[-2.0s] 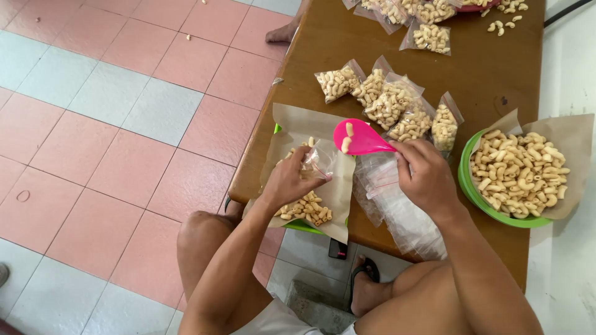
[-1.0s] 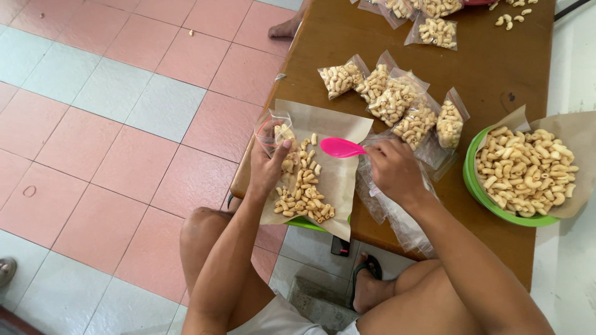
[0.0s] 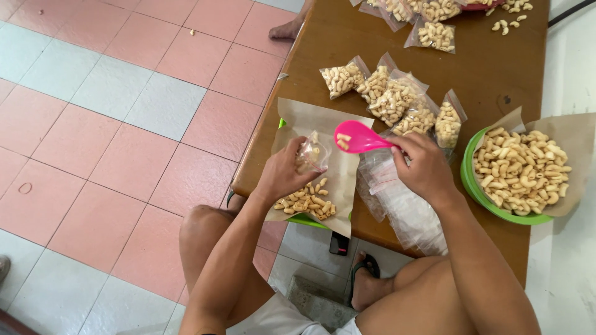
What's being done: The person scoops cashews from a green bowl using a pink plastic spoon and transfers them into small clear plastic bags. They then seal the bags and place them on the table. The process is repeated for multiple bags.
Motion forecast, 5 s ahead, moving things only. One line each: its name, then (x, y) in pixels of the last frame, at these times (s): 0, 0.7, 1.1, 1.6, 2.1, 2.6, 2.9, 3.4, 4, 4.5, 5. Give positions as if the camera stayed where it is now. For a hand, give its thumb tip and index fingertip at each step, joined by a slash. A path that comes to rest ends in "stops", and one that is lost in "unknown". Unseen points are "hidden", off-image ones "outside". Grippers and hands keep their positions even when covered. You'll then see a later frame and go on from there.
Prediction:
pink plastic spoon: (359, 139) (387, 127) (429, 138) (424, 205) (430, 185) (446, 176) (428, 164) (357, 144) (339, 134) (323, 160) (362, 122)
small clear zip bag: (312, 154) (307, 150) (295, 148) (293, 157) (288, 158) (284, 156) (289, 150) (307, 119) (296, 101) (289, 101) (314, 119)
stack of empty clear plastic bags: (400, 203) (400, 203) (400, 203) (401, 197) (403, 186) (405, 190) (406, 183) stops
left hand: (323, 173)/(307, 140) (324, 165)/(306, 138) (312, 161)/(294, 135) (309, 172)/(290, 142) (305, 171)/(287, 143) (301, 170)/(282, 140) (307, 163)/(288, 135) (322, 135)/(305, 108) (313, 114)/(298, 93) (309, 112)/(291, 88) (326, 136)/(313, 107)
right hand: (391, 148)/(384, 141) (415, 146)/(417, 135) (440, 167)/(446, 158) (414, 255)/(437, 233) (420, 223)/(432, 214) (428, 220)/(449, 214) (412, 193)/(435, 199) (381, 169)/(377, 158) (358, 154)/(355, 144) (356, 163)/(344, 161) (395, 142)/(384, 134)

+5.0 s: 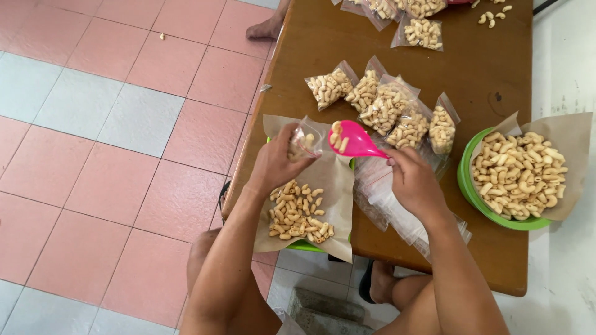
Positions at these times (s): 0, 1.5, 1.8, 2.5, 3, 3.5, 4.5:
pink plastic spoon: (356, 141) (327, 198) (328, 205) (366, 143) (374, 133) (350, 180) (348, 188)
small clear zip bag: (304, 141) (284, 128) (287, 129) (323, 159) (322, 151) (280, 133) (285, 140)
left hand: (320, 160)/(303, 129) (300, 136)/(285, 116) (303, 142)/(286, 119) (334, 178)/(320, 144) (336, 170)/(323, 135) (292, 136)/(279, 116) (289, 129)/(291, 125)
right hand: (393, 162)/(380, 152) (359, 205)/(347, 203) (361, 204)/(351, 206) (402, 166)/(397, 157) (409, 162)/(406, 151) (383, 186)/(378, 183) (380, 192)/(375, 186)

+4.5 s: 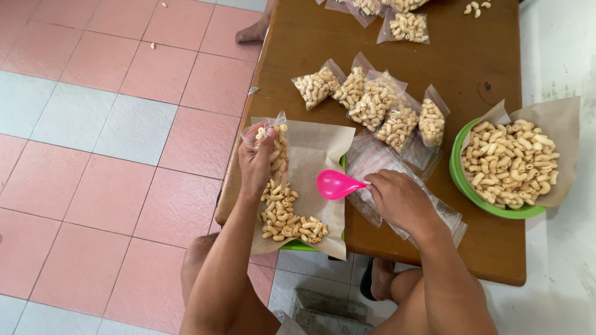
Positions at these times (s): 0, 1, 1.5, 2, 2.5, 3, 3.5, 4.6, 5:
pink plastic spoon: (339, 185) (338, 189) (336, 162) (336, 159) (338, 148) (337, 151) (337, 152) (330, 194) (332, 196)
left hand: (275, 130)/(276, 126) (286, 136)/(267, 126) (293, 141)/(268, 127) (291, 140)/(266, 127) (291, 140)/(266, 127) (291, 140)/(265, 127) (289, 140)/(264, 125) (286, 140)/(262, 126) (282, 140)/(254, 121)
right hand: (370, 188)/(366, 182) (367, 192)/(365, 184) (367, 173)/(365, 167) (365, 173)/(362, 166) (366, 166)/(366, 159) (364, 168)/(364, 159) (364, 168)/(363, 160) (358, 184)/(369, 193) (361, 184)/(370, 193)

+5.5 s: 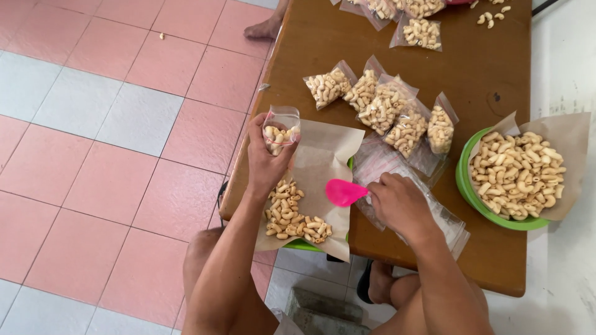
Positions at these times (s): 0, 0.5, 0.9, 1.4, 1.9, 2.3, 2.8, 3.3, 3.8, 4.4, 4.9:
pink plastic spoon: (346, 193) (324, 219) (320, 210) (343, 177) (366, 142) (373, 133) (380, 133) (347, 211) (318, 212) (354, 170) (360, 144)
small clear zip bag: (281, 133) (286, 133) (283, 133) (291, 136) (325, 159) (329, 164) (292, 138) (281, 143) (287, 143) (300, 143) (325, 158)
left hand: (296, 137)/(268, 116) (300, 138)/(274, 115) (298, 137)/(271, 116) (306, 143)/(283, 121) (332, 176)/(320, 142) (337, 186)/(330, 144) (313, 151)/(293, 117) (290, 136)/(290, 129) (298, 135)/(295, 127) (315, 153)/(309, 141) (333, 173)/(326, 146)
right hand: (373, 195)/(374, 199) (345, 215)/(349, 217) (347, 206)/(347, 207) (380, 181)/(374, 179) (398, 160)/(396, 155) (408, 155)/(407, 149) (415, 155)/(413, 148) (373, 205)/(374, 208) (341, 210)/(344, 213) (392, 179)/(387, 174) (395, 164)/(396, 158)

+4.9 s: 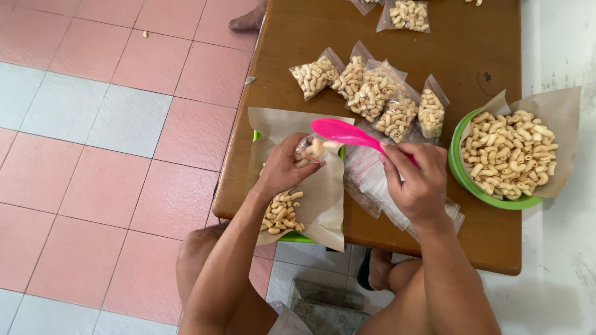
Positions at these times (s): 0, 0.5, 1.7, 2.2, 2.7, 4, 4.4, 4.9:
pink plastic spoon: (346, 134) (348, 142) (319, 192) (356, 127) (358, 128) (329, 183) (351, 128) (345, 128)
small clear zip bag: (313, 150) (287, 146) (275, 143) (306, 149) (299, 150) (279, 147) (301, 151) (308, 158)
left hand: (323, 164)/(314, 138) (297, 143)/(293, 127) (284, 137)/(274, 116) (317, 163)/(305, 135) (302, 143)/(303, 135) (285, 136)/(285, 129) (315, 162)/(307, 145) (323, 170)/(318, 143)
right hand: (382, 152)/(383, 146) (384, 152)/(384, 149) (353, 188)/(349, 187) (389, 145)/(390, 139) (388, 145)/(391, 140) (372, 181)/(359, 179) (395, 148)/(385, 140) (388, 154)/(383, 144)

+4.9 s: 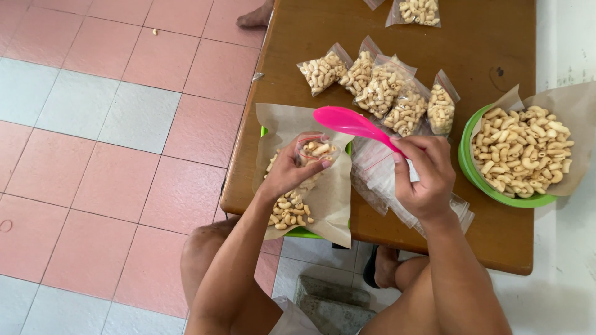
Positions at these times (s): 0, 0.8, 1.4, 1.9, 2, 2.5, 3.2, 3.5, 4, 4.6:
pink plastic spoon: (352, 124) (354, 123) (352, 125) (357, 122) (365, 115) (360, 135) (317, 197) (306, 199) (346, 142) (349, 128)
small clear zip bag: (315, 154) (310, 156) (311, 157) (312, 157) (308, 155) (293, 149) (279, 146) (279, 146) (292, 147) (310, 152)
left hand: (329, 166)/(325, 139) (315, 147)/(321, 143) (315, 150)/(321, 145) (316, 149)/(321, 142) (314, 148)/(319, 141) (298, 139)/(299, 129) (277, 128)/(277, 124) (278, 129)/(278, 120) (307, 150)/(303, 134) (324, 163)/(320, 139)
right hand: (396, 150)/(391, 139) (400, 147)/(393, 137) (397, 148)/(390, 137) (400, 146)/(393, 135) (407, 144)/(400, 132) (390, 155)/(386, 144) (347, 195)/(340, 201) (338, 195)/(332, 197) (386, 160)/(377, 154) (393, 153)/(390, 141)

